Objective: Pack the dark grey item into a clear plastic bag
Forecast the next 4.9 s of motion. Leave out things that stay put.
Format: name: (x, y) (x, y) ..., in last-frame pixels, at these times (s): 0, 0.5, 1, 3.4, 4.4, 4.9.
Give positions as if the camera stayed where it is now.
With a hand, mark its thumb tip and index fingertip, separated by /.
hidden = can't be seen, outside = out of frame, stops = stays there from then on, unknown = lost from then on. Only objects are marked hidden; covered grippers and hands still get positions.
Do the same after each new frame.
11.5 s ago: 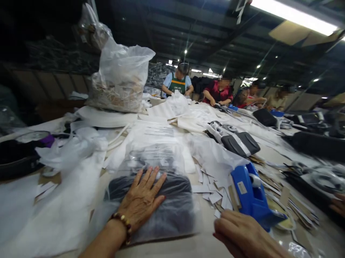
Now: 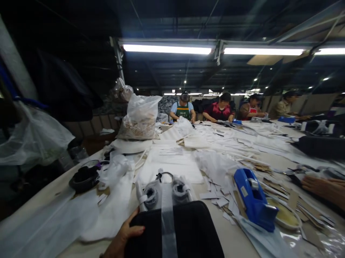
dark grey bag with wrapped coiled straps: (172, 226) (167, 216) (167, 215) (170, 217) (168, 212) (166, 214)
left hand: (145, 226)/(147, 206) (148, 193)/(142, 190) (149, 203)/(147, 186) (151, 195)/(148, 192) (188, 194)/(181, 180) (187, 197)/(185, 189)

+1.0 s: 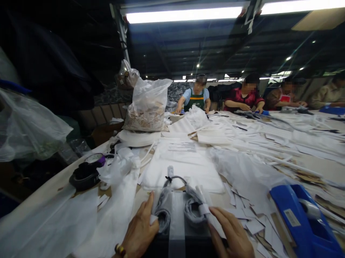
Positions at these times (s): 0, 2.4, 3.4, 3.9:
left hand: (154, 220)/(152, 193) (156, 210)/(153, 202) (205, 212)/(196, 191) (204, 217)/(200, 203)

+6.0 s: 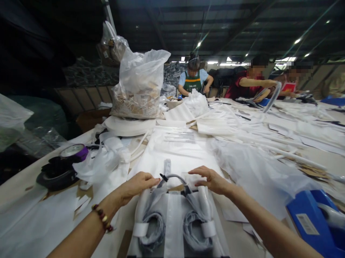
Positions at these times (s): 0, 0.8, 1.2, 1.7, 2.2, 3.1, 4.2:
dark grey bag with wrapped coiled straps: (174, 240) (176, 213) (178, 213) (177, 216) (177, 216) (176, 222) (175, 234)
left hand: (161, 180)/(156, 187) (169, 185)/(173, 184) (186, 184)/(192, 186) (180, 187)/(189, 192) (186, 187)/(185, 192) (174, 170)/(172, 176) (177, 183)/(180, 183)
right hand: (194, 182)/(189, 175) (202, 180)/(207, 188) (205, 179)/(203, 186) (208, 183)/(202, 189) (208, 185)/(203, 190) (216, 185)/(206, 185) (185, 184)/(182, 186)

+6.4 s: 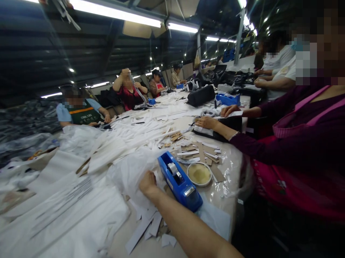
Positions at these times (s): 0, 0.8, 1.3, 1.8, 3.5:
small clear plastic bag: hidden (163, 211) outside hidden outside

